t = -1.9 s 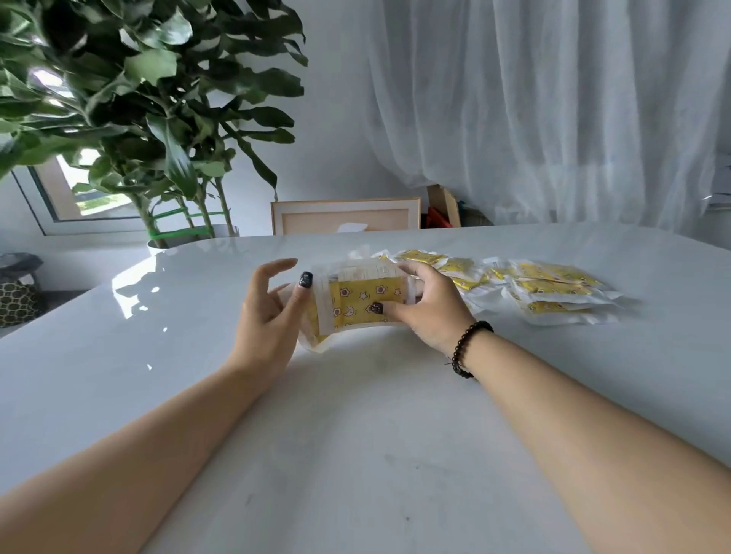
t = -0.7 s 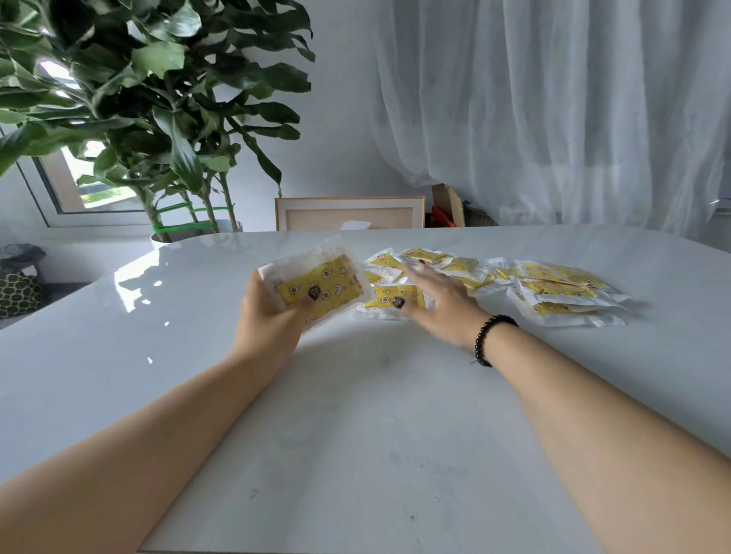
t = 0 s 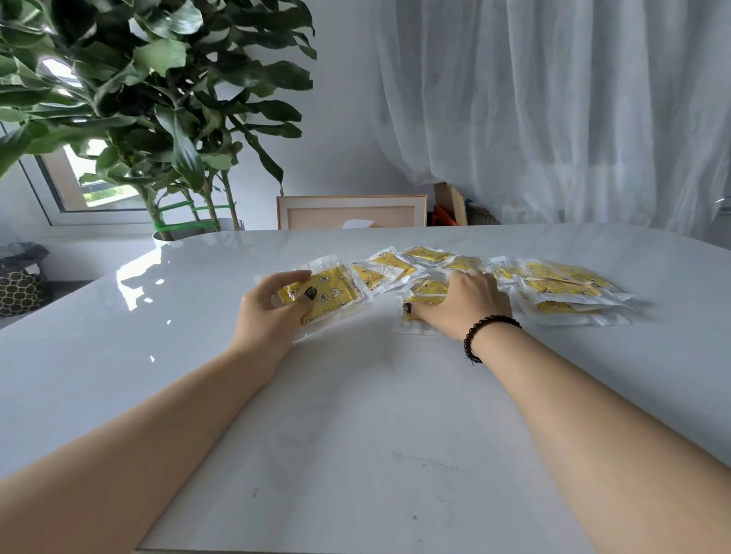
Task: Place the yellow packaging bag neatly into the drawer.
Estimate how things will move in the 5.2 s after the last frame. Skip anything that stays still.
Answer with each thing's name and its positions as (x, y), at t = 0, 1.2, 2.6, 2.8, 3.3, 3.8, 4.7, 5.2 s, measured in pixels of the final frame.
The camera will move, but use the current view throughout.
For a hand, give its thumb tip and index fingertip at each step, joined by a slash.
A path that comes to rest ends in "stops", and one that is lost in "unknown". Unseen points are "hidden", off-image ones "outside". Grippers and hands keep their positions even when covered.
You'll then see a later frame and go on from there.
bunch of yellow packets: (320, 295) (323, 296) (326, 297) (323, 294) (317, 290) (337, 310) (350, 284) (325, 291)
bunch of yellow packets: (425, 306) (451, 300) (477, 297) (469, 288) (434, 275) (418, 271) (379, 320) (374, 304)
left hand: (310, 295)/(312, 270) (313, 297)/(318, 269) (314, 299)/(320, 272) (311, 299)/(320, 274) (337, 312)/(327, 283) (342, 332)/(364, 318) (355, 316)/(341, 317) (367, 322)/(363, 317)
right hand: (407, 299)/(444, 288) (448, 293)/(468, 284) (480, 290)/(498, 286) (466, 272)/(485, 262) (429, 269)/(444, 243) (422, 263)/(429, 239) (382, 327)/(386, 293) (368, 296)/(386, 254)

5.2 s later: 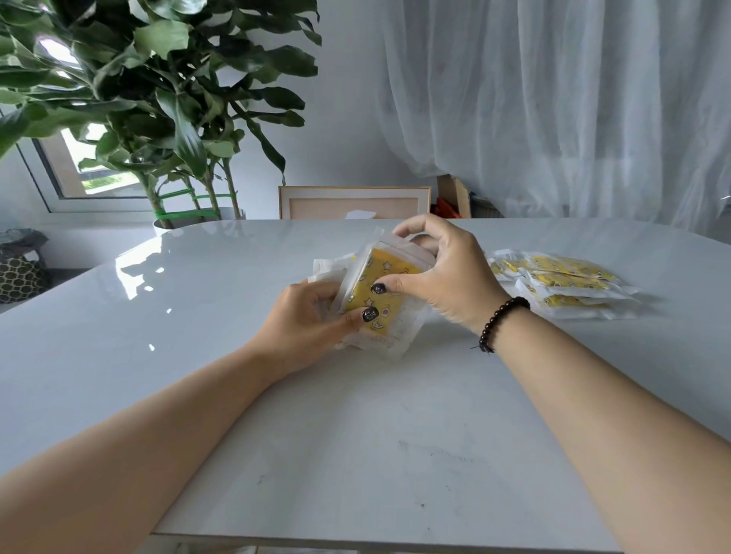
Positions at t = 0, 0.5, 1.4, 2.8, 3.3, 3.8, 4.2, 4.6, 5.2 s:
white drawer: (365, 548) (365, 548) (365, 548) (365, 548) outside outside stops
bunch of yellow packets: (331, 280) (334, 308) (351, 287) hidden outside outside outside outside outside
bunch of yellow packets: (380, 294) (378, 280) (382, 306) outside outside outside outside outside outside
left hand: (373, 312)/(369, 307) (367, 291)/(357, 292) (370, 324)/(365, 295) outside outside outside outside outside outside/(540, 538)
right hand: (374, 285)/(394, 242) (402, 262)/(403, 251) (396, 319)/(389, 288) outside outside outside outside outside outside

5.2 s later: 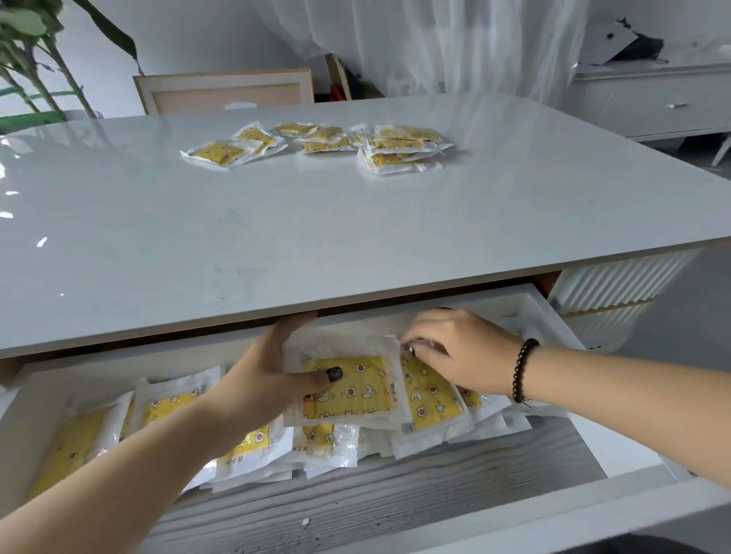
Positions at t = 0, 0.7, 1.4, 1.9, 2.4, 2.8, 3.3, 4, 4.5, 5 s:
bunch of yellow packets: (347, 385) (506, 347) (480, 358) (478, 361) (475, 361) (476, 351) stops
bunch of yellow packets: (429, 394) (422, 369) stops
bunch of yellow packets: hidden hidden hidden hidden hidden hidden hidden (387, 154) (305, 158) (299, 163)
left hand: (339, 382)/(326, 313) (363, 374)/(366, 358) (414, 436)/(440, 370) (422, 438)/(420, 345) (437, 422)/(450, 352) (402, 382)/(414, 348) (240, 292)/(254, 300) (184, 174)/(190, 154) (197, 166)/(206, 151) (224, 156)/(223, 141)
right hand: (408, 340)/(397, 340) (502, 355)/(511, 338) (478, 349)/(505, 351) (475, 396)/(459, 359) (471, 394)/(458, 354) (475, 384)/(465, 368) (404, 261)/(405, 263) (382, 168)/(417, 131) (339, 159)/(341, 172) (288, 170)/(324, 151)

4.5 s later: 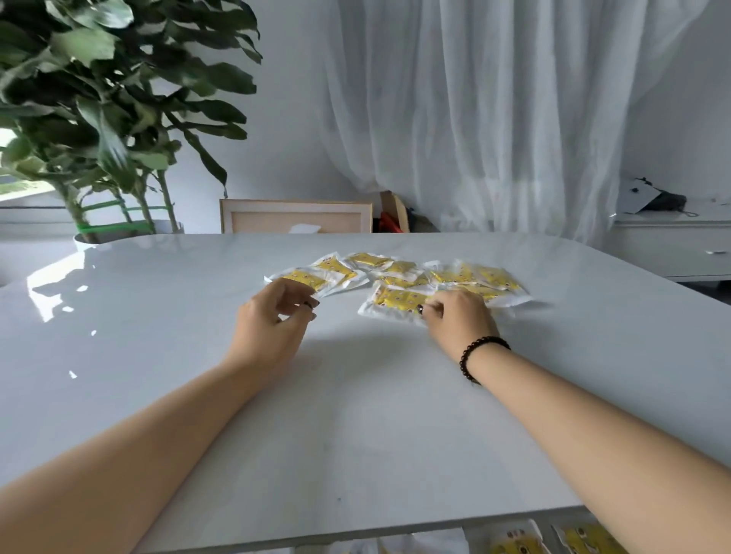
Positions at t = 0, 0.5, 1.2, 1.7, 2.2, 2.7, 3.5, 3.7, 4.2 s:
bunch of yellow packets: (397, 302) (383, 300) (329, 286) (328, 291) (336, 296) (327, 304) (350, 297) (353, 300) (323, 284)
yellow packet with clear edges: hidden hidden (451, 295) (449, 297) (449, 288) (356, 285) hidden hidden hidden
left hand: (301, 309)/(314, 296) (321, 296)/(324, 283) (318, 298)/(317, 284) (315, 291)/(289, 242) (321, 301)/(333, 280) (324, 270)/(334, 291) (341, 308)/(296, 229) (350, 318)/(300, 230) (326, 295)/(254, 241)
right hand: (432, 305)/(436, 320) (375, 308)/(406, 289) (428, 304)/(447, 287) (443, 311)/(450, 297) (458, 299)/(454, 290) (373, 305)/(358, 290) (373, 300)/(388, 241) (369, 300)/(389, 238) (429, 302)/(459, 283)

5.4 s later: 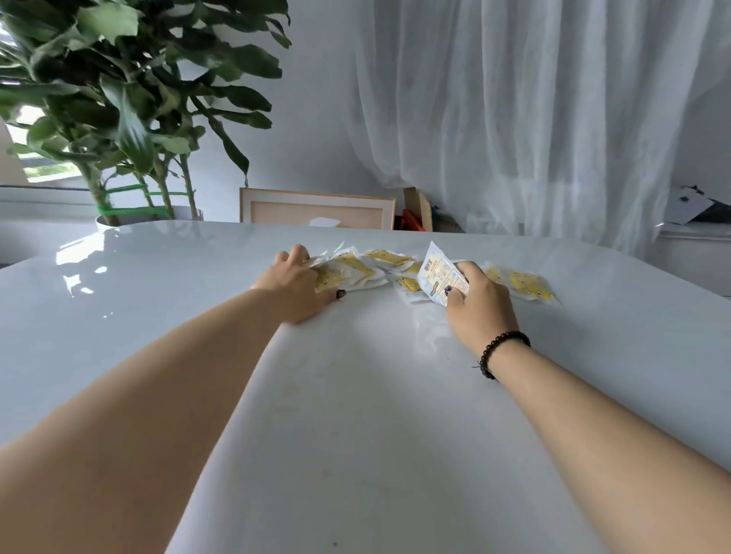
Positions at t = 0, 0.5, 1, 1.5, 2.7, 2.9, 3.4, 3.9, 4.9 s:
bunch of yellow packets: (331, 278) (331, 282) (332, 285) (337, 284) (287, 250) (289, 250) (300, 253) (349, 275) (349, 301)
bunch of yellow packets: (441, 278) (435, 277) (417, 275) (423, 276) (373, 318) (373, 319) (394, 285) (393, 313) (450, 275)
yellow packet with clear edges: (311, 265) (324, 271) (325, 274) (334, 272) hidden hidden hidden hidden hidden
left hand: (343, 289)/(314, 278) (318, 285)/(312, 277) (317, 294)/(314, 290) (317, 295)/(307, 289) (293, 277)/(297, 263) (296, 278)/(299, 262) (308, 270)/(296, 273) (346, 309)/(349, 295) (325, 300)/(334, 296)
right hand: (460, 289)/(450, 269) (452, 289)/(447, 276) (432, 287)/(433, 268) (436, 287)/(437, 268) (363, 306)/(376, 310) (347, 313)/(399, 281) (383, 308)/(386, 248) (420, 334)/(418, 317) (443, 280)/(465, 267)

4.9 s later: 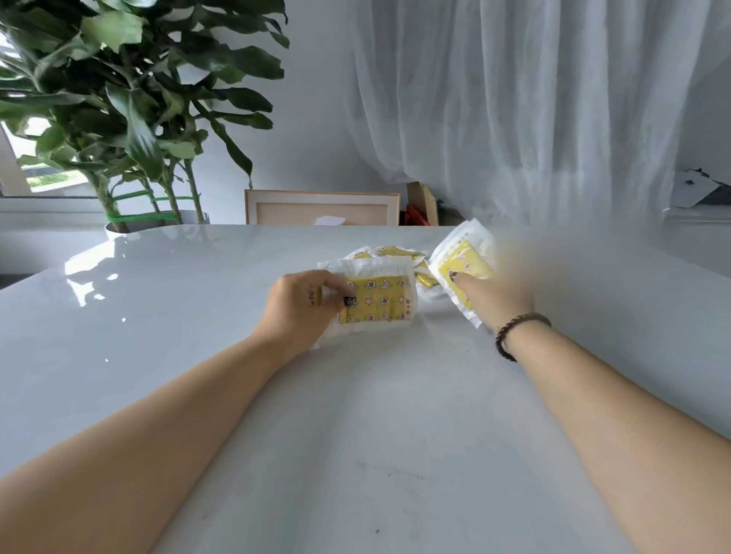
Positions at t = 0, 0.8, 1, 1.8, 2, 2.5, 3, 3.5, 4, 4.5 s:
bunch of yellow packets: (368, 298) (336, 290) (333, 289) (328, 295) (335, 292) (347, 279) (263, 405) outside outside outside
bunch of yellow packets: (466, 270) (397, 296) (392, 302) (386, 306) (384, 305) (383, 308) outside outside outside outside
left hand: (343, 299)/(353, 295) (347, 317)/(360, 287) (365, 310)/(362, 293) (353, 308)/(360, 304) (355, 305)/(361, 301) (339, 315)/(361, 306) (241, 405)/(268, 416) outside outside outside
right hand: (458, 274)/(480, 260) (402, 310)/(389, 270) (395, 319)/(396, 272) (396, 316)/(395, 266) (392, 309)/(379, 266) (412, 303)/(406, 302) (530, 482)/(540, 429) outside outside outside

